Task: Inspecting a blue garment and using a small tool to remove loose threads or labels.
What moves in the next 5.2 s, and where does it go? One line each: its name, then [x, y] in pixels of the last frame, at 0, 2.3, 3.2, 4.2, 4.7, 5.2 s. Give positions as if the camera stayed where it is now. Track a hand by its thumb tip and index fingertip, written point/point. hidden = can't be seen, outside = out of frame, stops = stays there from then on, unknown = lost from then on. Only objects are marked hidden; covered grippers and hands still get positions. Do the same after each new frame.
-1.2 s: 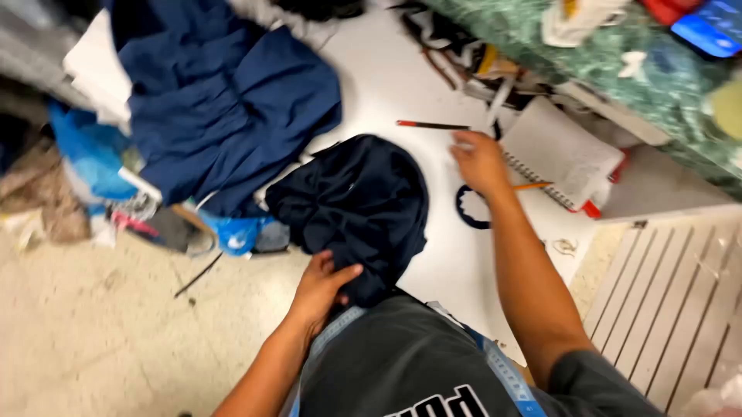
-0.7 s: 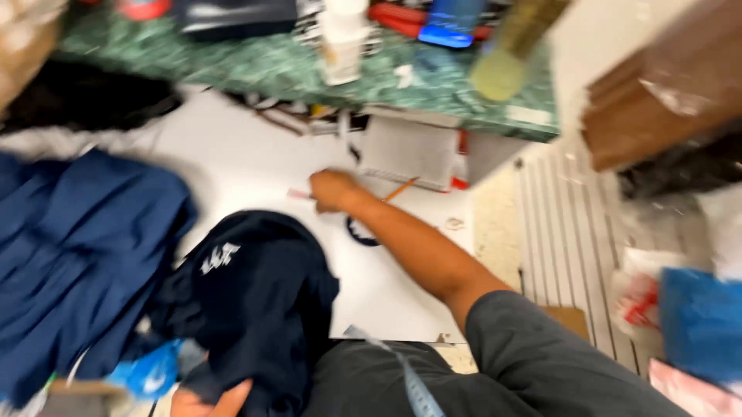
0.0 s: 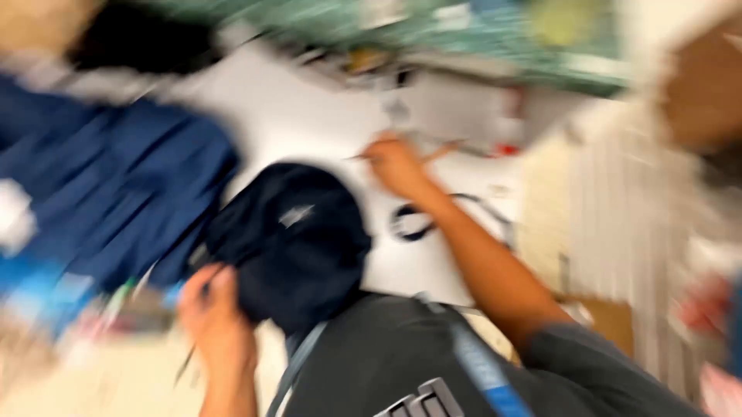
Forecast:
dark navy garment with white LEA lettering: [292, 243] [261, 265] [248, 265] [231, 264] [267, 247] [271, 243]
thin metal blade with red end: [364, 155] hidden [310, 181] hidden hidden hidden
left hand: [225, 275]/[217, 270] [283, 340]/[279, 348] [273, 290]/[265, 253] [285, 341]/[287, 336] [298, 348]/[284, 324] [306, 331]/[303, 324]

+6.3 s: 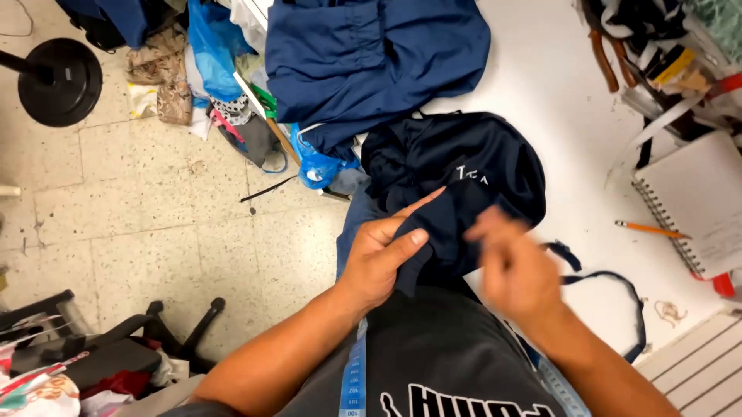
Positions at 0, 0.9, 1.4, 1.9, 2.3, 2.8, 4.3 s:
dark navy garment with white LEA lettering: [452, 191] [442, 188] [420, 199] [428, 191] [453, 190] [467, 190] [456, 199]
thin metal blade with red end: hidden [424, 210] [433, 212] [438, 213] hidden hidden [487, 200]
left hand: [428, 239]/[428, 255] [440, 244]/[421, 269] [425, 252]/[435, 239] [427, 250]/[432, 239] [421, 247]/[429, 240] [422, 257]/[434, 253] [409, 270]/[411, 241]
right hand: [498, 233]/[489, 211] [434, 222]/[436, 201] unknown

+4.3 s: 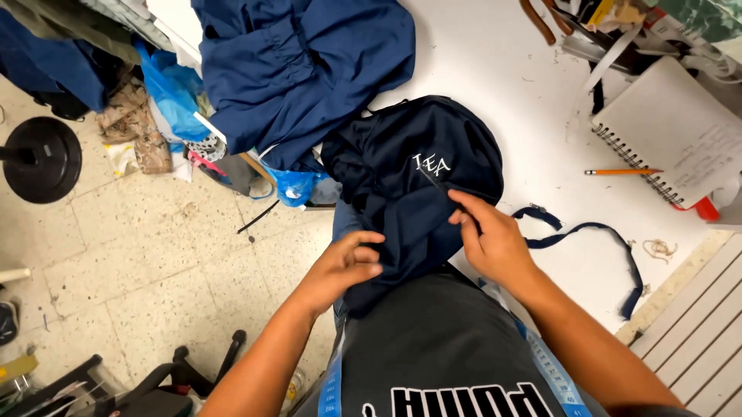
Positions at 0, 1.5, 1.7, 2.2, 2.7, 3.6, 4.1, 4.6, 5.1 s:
dark navy garment with white LEA lettering: [414, 191] [404, 187] [397, 180] [398, 178] [398, 180] [400, 179] [395, 182] [404, 181] [405, 183]
thin metal blade with red end: [441, 186] [500, 123] [431, 183] [401, 198] [462, 168] [481, 203] [542, 165] [426, 179] [397, 222]
left hand: [380, 270]/[380, 241] [397, 234]/[389, 263] [411, 236]/[394, 270] [419, 217]/[403, 256] [421, 214]/[401, 250] [431, 233]/[415, 251] [421, 234]/[409, 263] [407, 256]/[391, 252] [388, 224]/[373, 255]
right hand: [469, 217]/[450, 193] [502, 165]/[503, 119] [444, 208]/[434, 176] [447, 214]/[424, 185] [460, 215]/[467, 185] [450, 231]/[462, 219] [478, 219]/[501, 197] [410, 223]/[419, 210] [423, 235]/[410, 207]

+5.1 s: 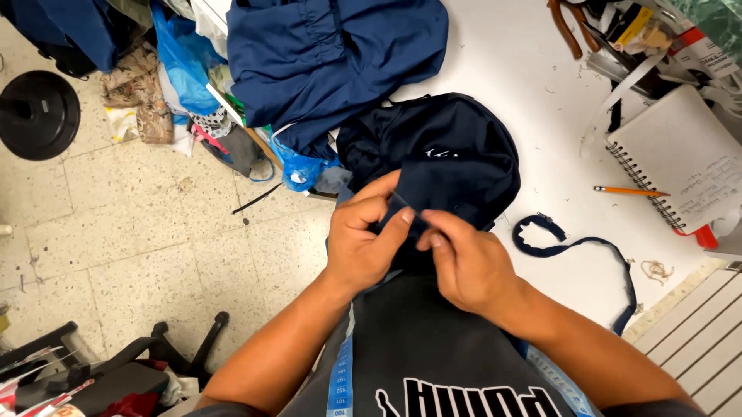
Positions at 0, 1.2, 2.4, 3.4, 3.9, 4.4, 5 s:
dark navy garment with white LEA lettering: [431, 174] [424, 187] [438, 172] [441, 184] [432, 179] [432, 180] [424, 183]
thin metal blade with red end: [415, 213] hidden hidden [495, 171] [486, 203] [599, 136] [532, 171]
left hand: [409, 213]/[390, 242] [404, 209]/[393, 236] [426, 221]/[414, 246] [437, 240]/[423, 265] [436, 245]/[403, 265] [433, 244]/[402, 266] [443, 253]/[408, 273]
right hand: [440, 229]/[430, 199] [487, 203]/[472, 174] [477, 201]/[465, 184] [461, 211]/[469, 190] [472, 210]/[473, 200] [532, 186]/[528, 182] [500, 227]/[492, 221]

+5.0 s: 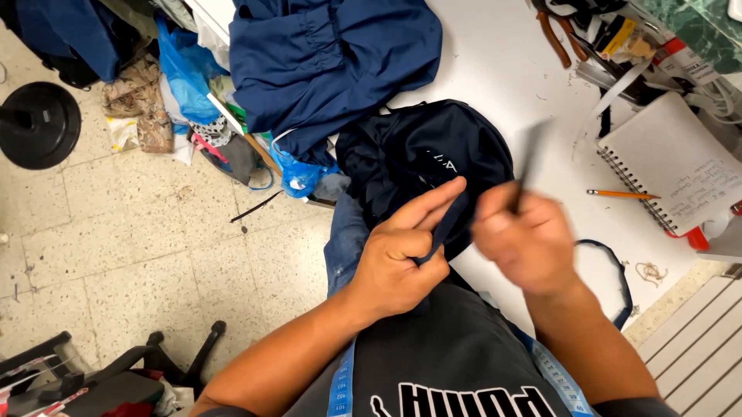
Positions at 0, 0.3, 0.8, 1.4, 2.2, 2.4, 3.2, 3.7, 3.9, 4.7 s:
dark navy garment with white LEA lettering: [423, 180] [424, 176] [424, 180] [428, 188] [429, 188] [436, 181] [443, 178] [455, 180] [442, 173] [439, 179]
thin metal blade with red end: [526, 168] [467, 165] [456, 179] [517, 118] [493, 135] [476, 148] [405, 203] [468, 188] [485, 184] [553, 169]
left hand: [442, 247]/[408, 266] [421, 249]/[402, 270] [407, 232]/[388, 245] [424, 219]/[394, 247] [425, 213]/[395, 240] [422, 214]/[395, 239] [413, 238]/[381, 252] [409, 231]/[384, 242] [399, 230]/[406, 169] [440, 240]/[412, 244]
right hand: [497, 222]/[489, 216] [444, 216]/[447, 193] [415, 212]/[420, 194] [511, 171]/[501, 161] [491, 187]/[485, 170] [482, 195]/[473, 175] [466, 205]/[449, 191] [485, 203]/[472, 175] [492, 196]/[481, 175] [556, 187]/[556, 177]

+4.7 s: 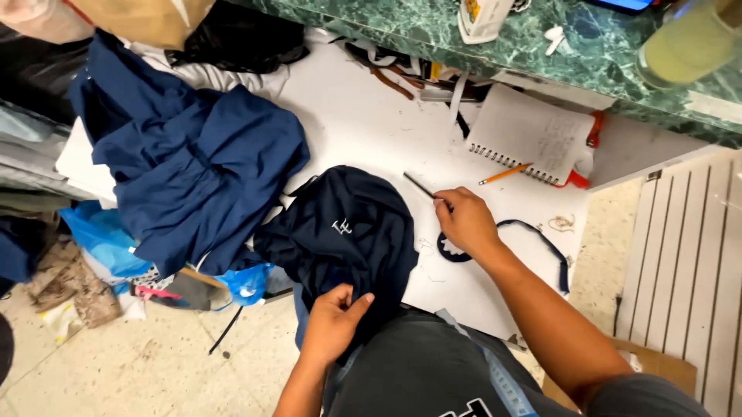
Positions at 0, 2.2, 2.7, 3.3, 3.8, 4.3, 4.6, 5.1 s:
dark navy garment with white LEA lettering: [342, 243] hidden hidden [388, 224] [371, 238] [366, 240] [364, 236] [362, 251]
thin metal blade with red end: [427, 191] [443, 213] [443, 213] [443, 213] [438, 212] [434, 212] [446, 181] hidden
drinking glass of pale yellow drink: [690, 44] hidden hidden [683, 51] [661, 43] [661, 43] [661, 43] hidden

